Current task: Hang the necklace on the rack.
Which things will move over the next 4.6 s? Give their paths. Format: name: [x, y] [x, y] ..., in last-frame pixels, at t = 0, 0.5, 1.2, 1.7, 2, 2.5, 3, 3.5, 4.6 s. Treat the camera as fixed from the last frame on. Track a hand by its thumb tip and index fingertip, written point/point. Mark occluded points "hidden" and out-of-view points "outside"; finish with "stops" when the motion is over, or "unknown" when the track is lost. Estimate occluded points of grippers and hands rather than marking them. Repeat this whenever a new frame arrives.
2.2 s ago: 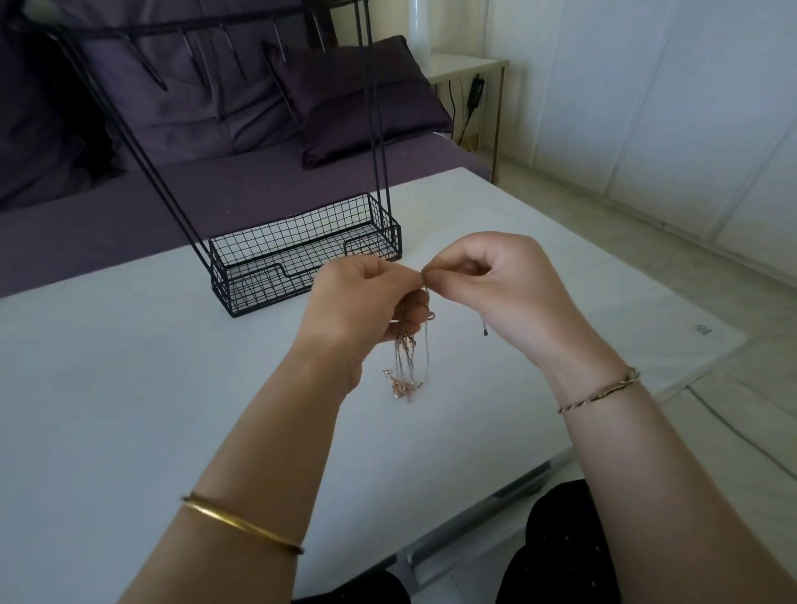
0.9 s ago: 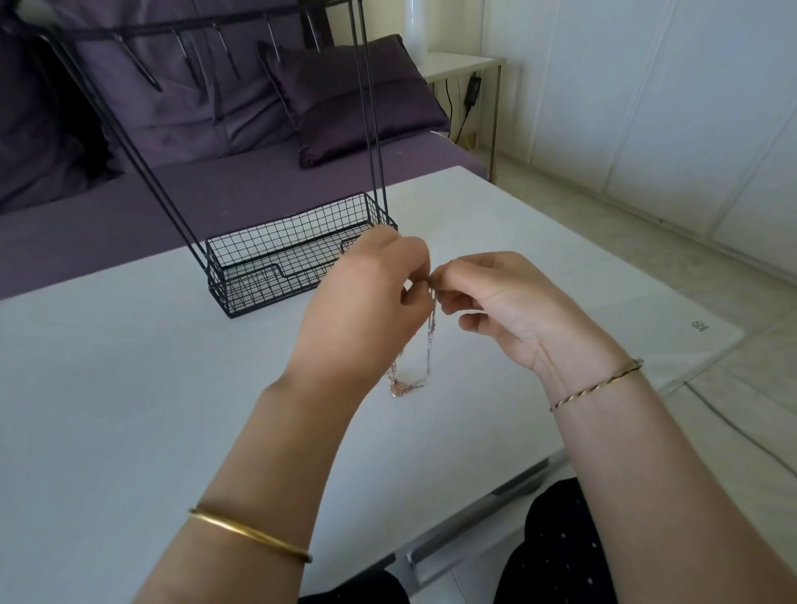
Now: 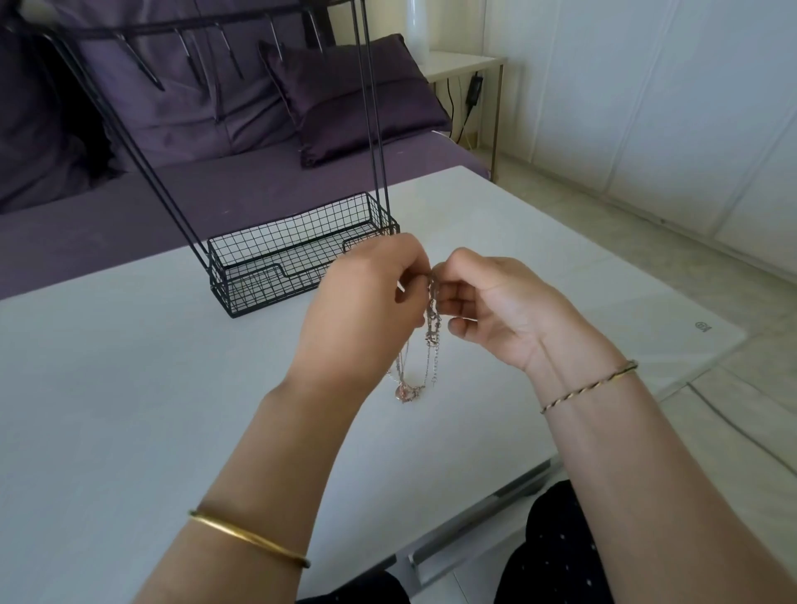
tangled rose-gold pendant necklace: [430, 333] [418, 312] [414, 325] [425, 336] [416, 311] [414, 321] [414, 333] [415, 318] [411, 327]
left hand: [414, 275]/[425, 279] [386, 271]/[386, 276] [380, 270]/[380, 264] [405, 283]/[412, 285] [372, 273]/[374, 267] [379, 286]/[385, 276] [401, 273]/[395, 269] [403, 291]/[409, 288] [392, 300]/[416, 298]
right hand: [430, 277]/[432, 280] [451, 263]/[451, 266] [417, 290]/[403, 280] [410, 252]/[398, 252] [424, 260]/[414, 260] [416, 251]/[403, 250] [421, 260]/[405, 261] [425, 271]/[412, 264] [408, 280]/[415, 253]

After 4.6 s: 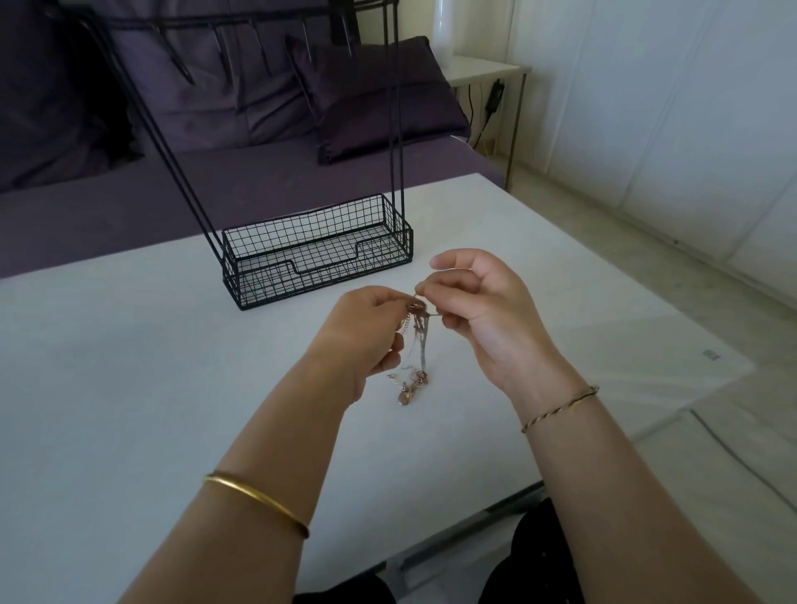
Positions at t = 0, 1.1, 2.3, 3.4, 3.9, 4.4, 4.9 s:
tangled rose-gold pendant necklace: [420, 334] [421, 323] [402, 305] [404, 303] [408, 298] [401, 297] [407, 302]
left hand: [403, 306]/[427, 305] [404, 290]/[414, 293] [387, 251]/[392, 249] [394, 272]/[400, 246] [391, 283]/[398, 250] [379, 281]/[381, 250] [368, 282]/[372, 249]
right hand: [420, 288]/[429, 261] [429, 295]/[415, 274] [420, 286]/[417, 291] [432, 265]/[414, 262] [471, 259]/[455, 252] [473, 238]/[465, 249] [443, 270]/[463, 294]

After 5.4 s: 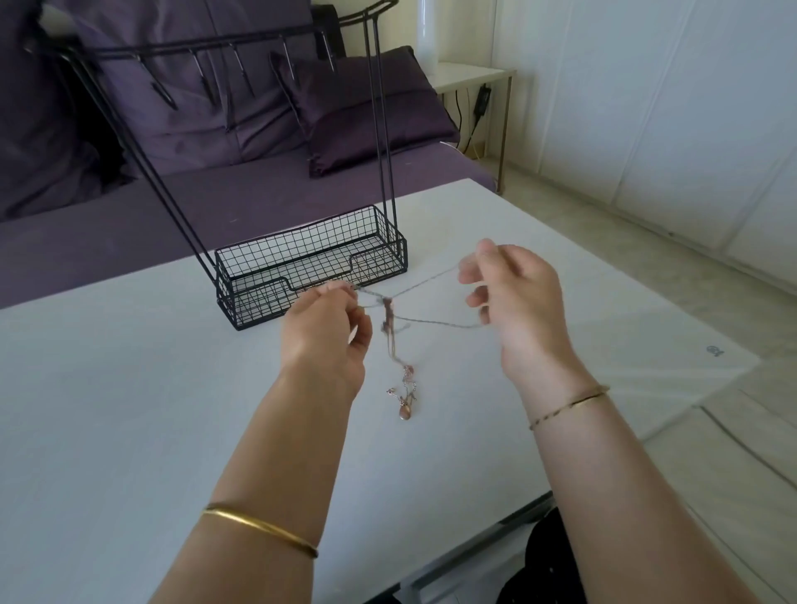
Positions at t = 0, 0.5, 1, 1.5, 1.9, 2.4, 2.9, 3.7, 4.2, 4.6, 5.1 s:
tangled rose-gold pendant necklace: [390, 324] [418, 334] [405, 310] [411, 328] [420, 337] [393, 322] [377, 316] [418, 323] [411, 317] [423, 316] [409, 318]
left hand: [354, 312]/[353, 287] [409, 310]/[425, 288] [363, 293]/[364, 255] [372, 309]/[375, 266] [359, 313]/[383, 308] [321, 314]/[345, 306] [323, 320]/[332, 302] [417, 311]/[422, 312] [396, 297]/[406, 300] [405, 274]/[417, 302] [390, 280]/[388, 291]
right hand: [483, 241]/[467, 272] [512, 212]/[423, 246] [464, 288]/[451, 289] [439, 282]/[436, 288] [491, 270]/[480, 278] [448, 280]/[453, 288] [452, 272]/[459, 285] [428, 252]/[441, 225] [396, 317]/[415, 223] [393, 333]/[413, 216] [413, 327]/[418, 229]

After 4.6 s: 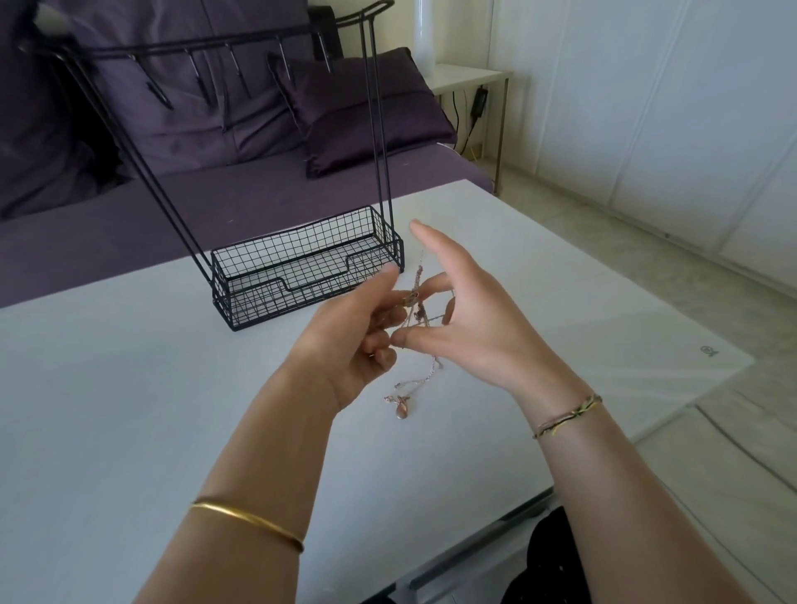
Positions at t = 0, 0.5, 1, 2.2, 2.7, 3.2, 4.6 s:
tangled rose-gold pendant necklace: [418, 316] [405, 318] [418, 323] [435, 321] [424, 318] [431, 313] [425, 315]
left hand: [401, 274]/[413, 302] [386, 280]/[384, 291] [403, 280]/[407, 278] [405, 300]/[437, 284] [418, 281]/[425, 281] [415, 289]/[420, 290] [416, 286]/[418, 285]
right hand: [388, 333]/[409, 216] [409, 327]/[414, 229] [424, 294]/[412, 286] [451, 275]/[461, 263] [434, 289]/[425, 273] [437, 277]/[438, 276] [439, 270]/[438, 268]

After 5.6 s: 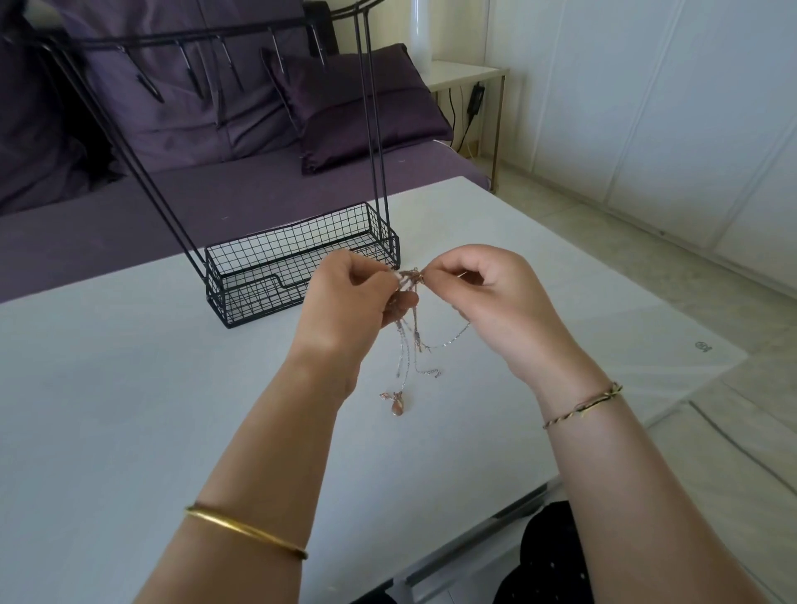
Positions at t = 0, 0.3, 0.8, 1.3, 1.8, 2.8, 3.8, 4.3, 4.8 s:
tangled rose-gold pendant necklace: [413, 311] [417, 312] [413, 307] [421, 303] [423, 313] [445, 309] [472, 352] [474, 355] [468, 361]
left hand: [388, 276]/[390, 272] [407, 277]/[423, 254] [394, 269]/[407, 265] [395, 286]/[407, 285] [413, 287]/[417, 295] [400, 275]/[411, 267] [378, 341]/[404, 315] [374, 391]/[370, 394] [279, 385]/[276, 371]
right hand: [424, 272]/[420, 281] [429, 266]/[426, 282] [439, 268]/[428, 271] [463, 245]/[456, 252] [470, 237]/[458, 243] [488, 232]/[481, 240] [496, 279]/[491, 279] [511, 289]/[507, 283] [509, 319]/[498, 309]

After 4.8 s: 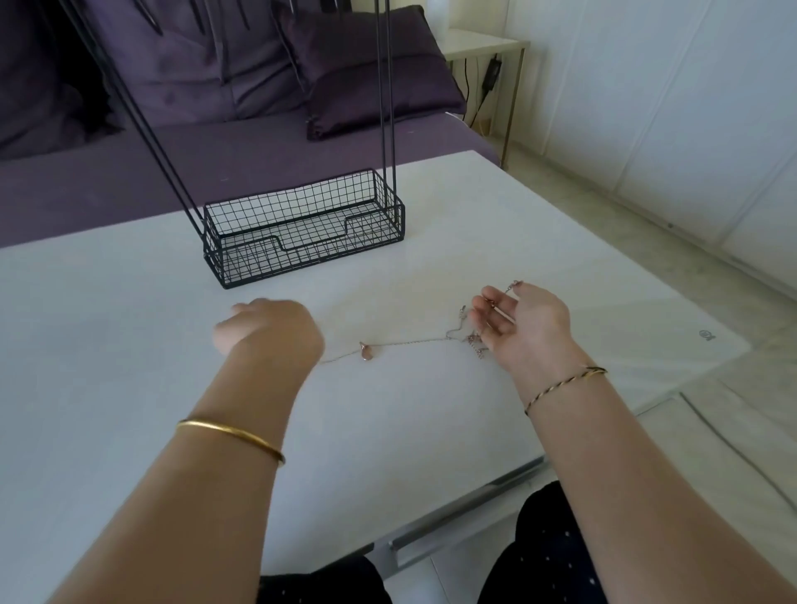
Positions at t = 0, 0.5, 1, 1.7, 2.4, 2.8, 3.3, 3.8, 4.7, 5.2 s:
tangled rose-gold pendant necklace: [468, 335] [473, 333] [472, 331] [423, 334] [440, 327] [454, 317] [412, 309] [397, 295] [417, 296] [416, 296]
left hand: [276, 347]/[272, 333] [441, 325]/[438, 327] [406, 315]/[410, 322] [292, 333]/[298, 337] [425, 336]/[425, 318] [457, 317]/[463, 311] [395, 296]/[412, 296] [373, 277]/[390, 286] [395, 262]/[406, 265] [399, 259]/[410, 261]
right hand: [513, 296]/[502, 285] [511, 286]/[503, 281] [497, 299]/[494, 290] [483, 317]/[470, 313] [469, 264]/[457, 264] [474, 244]/[467, 246] [516, 283]/[499, 273] [557, 300]/[534, 296] [430, 284]/[434, 287] [418, 283]/[421, 293]

